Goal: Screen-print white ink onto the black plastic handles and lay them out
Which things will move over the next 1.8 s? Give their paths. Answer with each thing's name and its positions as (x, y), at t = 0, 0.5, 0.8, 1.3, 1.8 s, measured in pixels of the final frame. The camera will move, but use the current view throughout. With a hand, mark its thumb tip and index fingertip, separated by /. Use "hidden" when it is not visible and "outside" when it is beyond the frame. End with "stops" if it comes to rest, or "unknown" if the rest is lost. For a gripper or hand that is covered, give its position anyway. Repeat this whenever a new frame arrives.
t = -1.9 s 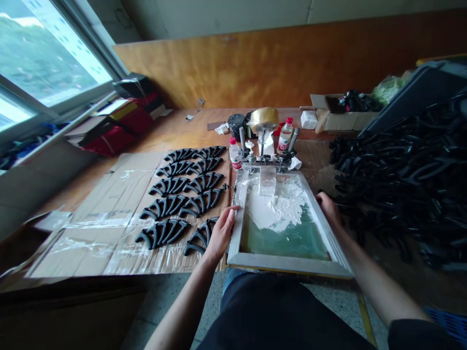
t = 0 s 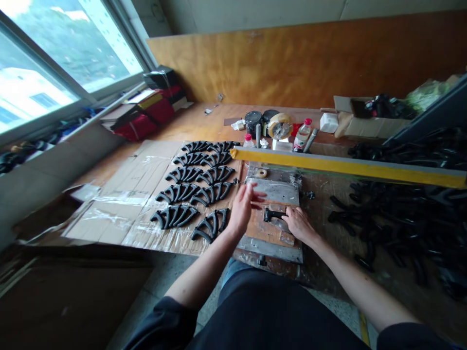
black plastic handle: (201, 233) (201, 233) (194, 242) (189, 232) (187, 228)
black plastic handle: (274, 215) (194, 247) (192, 248) (188, 236) hidden
left hand: (253, 184)/(260, 187) (202, 237)/(208, 246) (198, 242)/(203, 250) (196, 230)/(199, 239) unknown
right hand: (283, 218)/(286, 219) (219, 230)/(219, 226) (210, 224)/(213, 227) stops

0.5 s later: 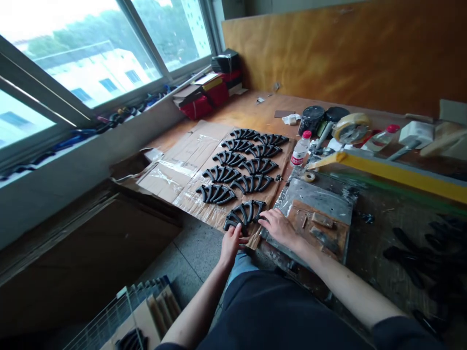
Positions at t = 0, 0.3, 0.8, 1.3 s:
black plastic handle: (233, 223) (228, 223) (226, 212) (226, 209)
black plastic handle: (232, 228) (226, 227) (224, 215) hidden
left hand: (241, 223)/(243, 232) (233, 224)/(235, 233) (231, 213)/(232, 222) unknown
right hand: (259, 221)/(259, 218) (248, 212)/(249, 215) stops

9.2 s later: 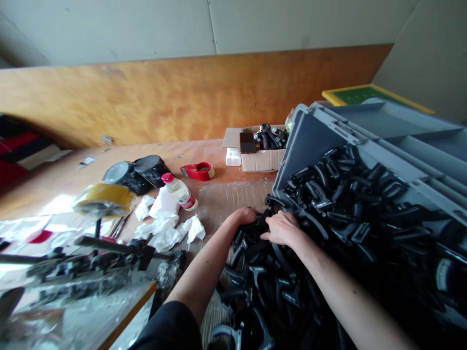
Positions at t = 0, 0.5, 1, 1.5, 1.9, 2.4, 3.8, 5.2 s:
hinged screen-printing frame: (69, 316) (69, 316) (69, 316) (69, 316) (69, 316) outside outside (135, 288)
ink-covered squeegee: hidden outside outside outside outside outside outside (6, 311)
bunch of black plastic handles: (261, 248) (239, 317) (233, 341) outside stops
left hand: (255, 220)/(260, 222) (242, 270)/(242, 274) (197, 237)/(197, 232) outside outside unknown
right hand: (262, 237)/(270, 228) (256, 313)/(254, 293) (253, 314)/(247, 298) outside outside outside outside outside

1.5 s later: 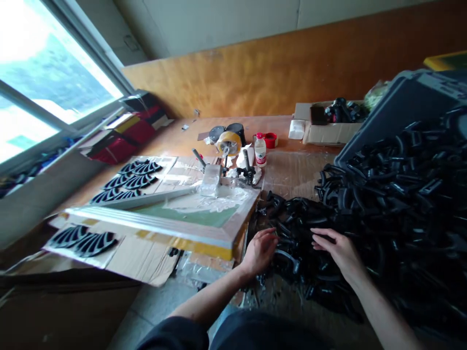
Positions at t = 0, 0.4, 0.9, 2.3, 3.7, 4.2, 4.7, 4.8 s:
hinged screen-printing frame: (186, 214) (186, 214) (222, 202) (234, 240) (246, 193) (250, 195) (234, 243) (239, 239)
ink-covered squeegee: (210, 180) (210, 180) (210, 180) (198, 246) (216, 175) stops
black plastic handle: hidden (203, 242) (198, 245) hidden (162, 229) (160, 234) (157, 239) (157, 239)
black plastic handle: hidden hidden hidden hidden (267, 232) (207, 241) hidden hidden
left hand: (276, 241)/(281, 241) (186, 250)/(193, 251) (134, 203)/(158, 199) (188, 243)/(194, 233) (172, 240)/(173, 242) (153, 199)/(170, 207) (169, 240)/(183, 232) (184, 245)/(190, 230)
right hand: (313, 235)/(309, 230) (222, 243)/(213, 238) (199, 255)/(199, 234) (211, 251)/(205, 253) (275, 239)/(270, 237) (212, 241)/(211, 235) unknown

